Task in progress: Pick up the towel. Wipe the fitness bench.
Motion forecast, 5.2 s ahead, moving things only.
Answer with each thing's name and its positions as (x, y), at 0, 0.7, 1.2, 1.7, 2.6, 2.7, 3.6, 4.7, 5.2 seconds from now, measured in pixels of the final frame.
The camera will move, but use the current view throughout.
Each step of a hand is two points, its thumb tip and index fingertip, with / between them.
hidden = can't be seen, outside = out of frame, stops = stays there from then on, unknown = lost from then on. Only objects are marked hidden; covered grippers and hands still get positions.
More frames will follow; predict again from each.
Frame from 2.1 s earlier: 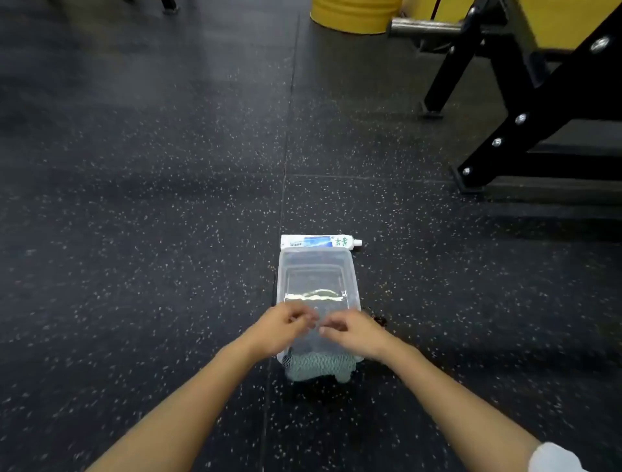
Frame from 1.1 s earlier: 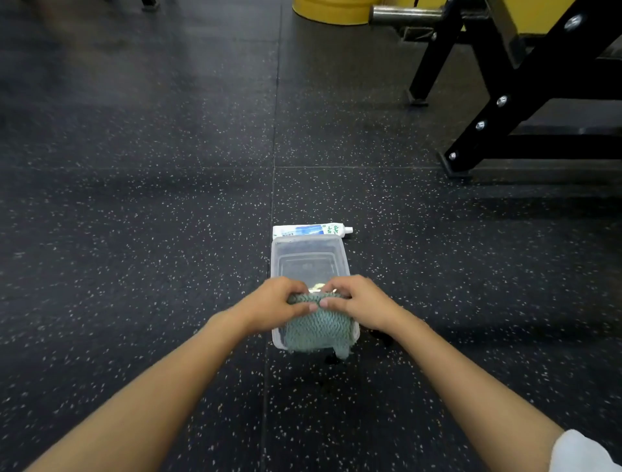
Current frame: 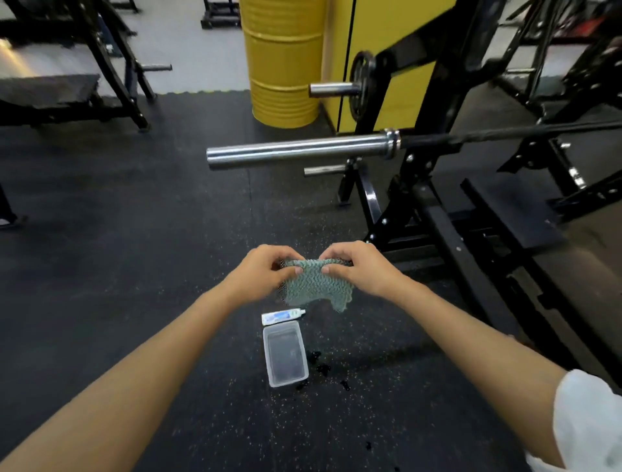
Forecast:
small teal towel: (317, 282) outside outside outside outside outside (516, 184) (502, 181) (496, 179)
left hand: (299, 270)/(307, 267) (597, 200)/(617, 198) outside outside outside outside (504, 177)/(509, 177) (485, 189)/(479, 177) (487, 189)/(479, 175)
right hand: (321, 268)/(318, 266) outside outside outside outside outside (517, 180)/(517, 178) (492, 183)/(487, 175) (483, 181)/(478, 173)

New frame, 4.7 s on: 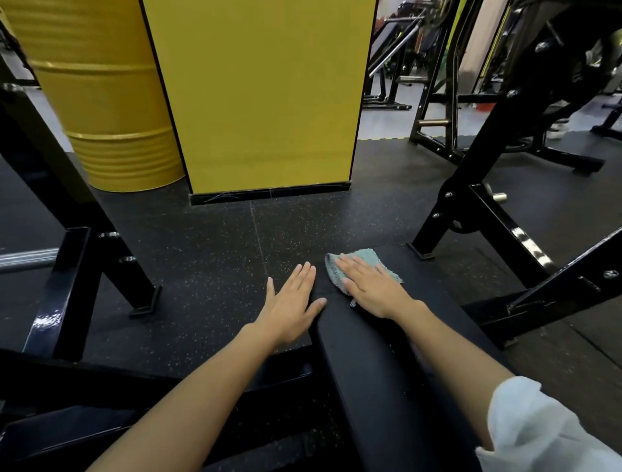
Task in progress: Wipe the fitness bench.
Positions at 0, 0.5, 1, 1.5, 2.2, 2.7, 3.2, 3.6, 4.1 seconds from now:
small teal towel: (362, 272) (348, 268) (389, 262) (357, 269) (363, 269) (401, 264) (348, 287) (377, 283) (351, 301)
left hand: (322, 296)/(311, 264) (329, 293)/(316, 258) (330, 296)/(317, 261) (324, 289)/(320, 263) (321, 287)/(319, 263) (320, 288)/(320, 264) (319, 283)/(320, 263) stops
right hand: (344, 277)/(336, 257) (325, 273)/(318, 252) (373, 264)/(364, 246) (339, 274)/(331, 254) (341, 278)/(333, 257) (386, 268)/(381, 250) (328, 298)/(319, 275) (357, 288)/(352, 266) (335, 309)/(325, 283)

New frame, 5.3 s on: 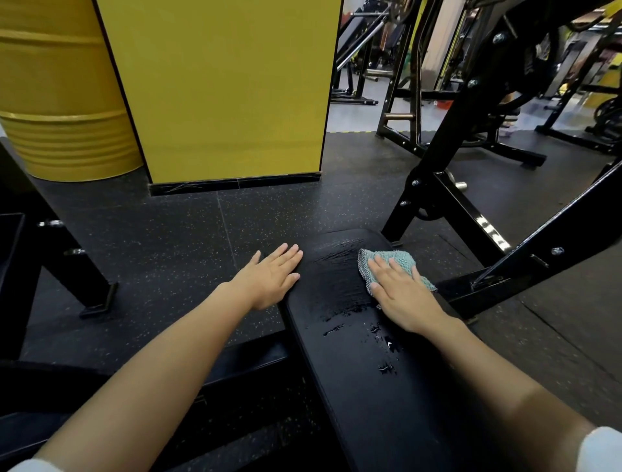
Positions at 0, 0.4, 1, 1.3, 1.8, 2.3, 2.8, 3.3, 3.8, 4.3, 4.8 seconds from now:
small teal towel: (392, 274) (378, 302) (388, 260) (402, 291) (386, 261) (386, 319) (378, 284) (348, 324) (386, 304) (350, 320) (395, 308)
left hand: (296, 272)/(299, 248) (332, 281)/(338, 259) (330, 281)/(338, 259) (330, 282)/(339, 260) (330, 282)/(339, 260) (329, 281)/(339, 260) (323, 278)/(339, 262) stops
right hand: (374, 281)/(371, 257) (362, 315)/(352, 285) (374, 266)/(369, 245) (389, 305)/(376, 278) (370, 265)/(364, 245) (375, 341)/(353, 305) (353, 294)/(349, 266) (330, 350)/(311, 311) (360, 314)/(357, 282) (331, 341)/(318, 305) (370, 317)/(364, 286)

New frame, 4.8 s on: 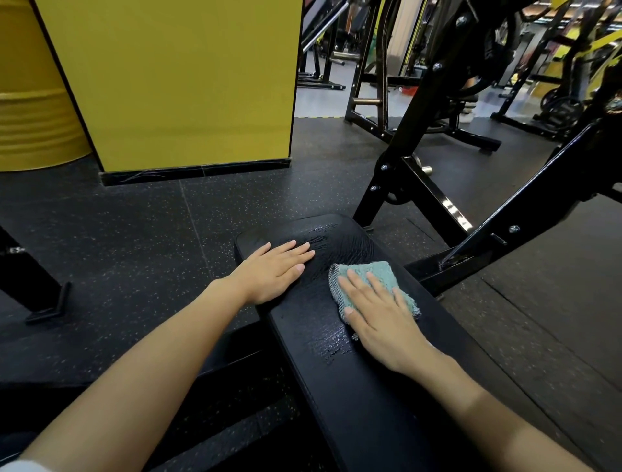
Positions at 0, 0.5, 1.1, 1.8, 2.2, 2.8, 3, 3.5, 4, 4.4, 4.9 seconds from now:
small teal towel: (370, 291) (336, 316) (398, 293) (392, 278) (401, 296) (407, 299) (410, 312) (427, 334) (398, 337) (365, 354) (385, 347)
left hand: (300, 264)/(314, 249) (301, 265)/(314, 248) (308, 275)/(318, 254) (326, 298)/(342, 272) stops
right hand: (346, 302)/(338, 271) (326, 343)/(304, 302) (379, 304)/(371, 273) (376, 287)/(369, 259) (386, 308)/(374, 278) (383, 310)/(384, 269) (388, 328)/(383, 282) (412, 345)/(398, 303) (380, 352)/(365, 304) (355, 373)/(330, 324) (369, 364)/(346, 314)

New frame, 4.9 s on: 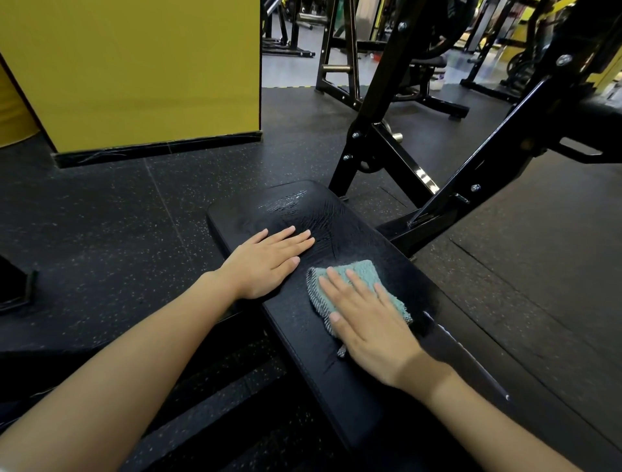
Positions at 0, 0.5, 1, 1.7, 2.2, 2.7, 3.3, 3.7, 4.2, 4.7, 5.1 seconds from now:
small teal towel: (354, 295) (341, 310) (330, 323) (392, 292) (408, 306) (442, 348) (422, 298) (462, 353) (439, 312) (456, 362) (443, 318)
left hand: (295, 256)/(313, 235) (295, 254)/(312, 234) (295, 254)/(313, 234) (298, 255)/(312, 237) (316, 278)/(329, 251) (358, 300)/(369, 271) (360, 303)/(372, 273) (359, 305)/(373, 273) (359, 307)/(371, 276) stops
right hand: (339, 310)/(318, 271) (332, 325)/(307, 284) (312, 347)/(288, 301) (367, 296)/(362, 261) (401, 321)/(378, 280) (429, 368)/(405, 321) (415, 310)/(397, 267) (453, 373)/(421, 329) (431, 326)/(407, 287) (442, 382)/(418, 335) (428, 328)/(413, 286)

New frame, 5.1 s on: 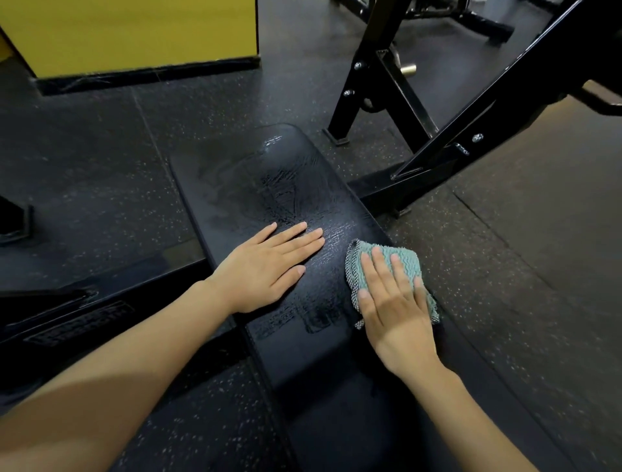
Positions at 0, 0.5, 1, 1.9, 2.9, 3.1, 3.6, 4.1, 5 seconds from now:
small teal towel: (388, 281) (325, 332) (345, 330) (319, 341) (358, 386) (366, 386) (448, 353) (337, 434) (377, 430)
left hand: (303, 263)/(323, 234) (302, 264)/(322, 237) (302, 265)/(321, 240) (300, 266)/(319, 241) (313, 298)/(323, 262) (322, 314)/(334, 277) stops
right hand: (368, 291)/(367, 248) (306, 366)/(293, 321) (317, 353)/(317, 307) (290, 366)/(291, 318) (335, 416)/(328, 359) (354, 422)/(336, 368) (426, 363)/(417, 317) outside/(300, 424) outside/(345, 412)

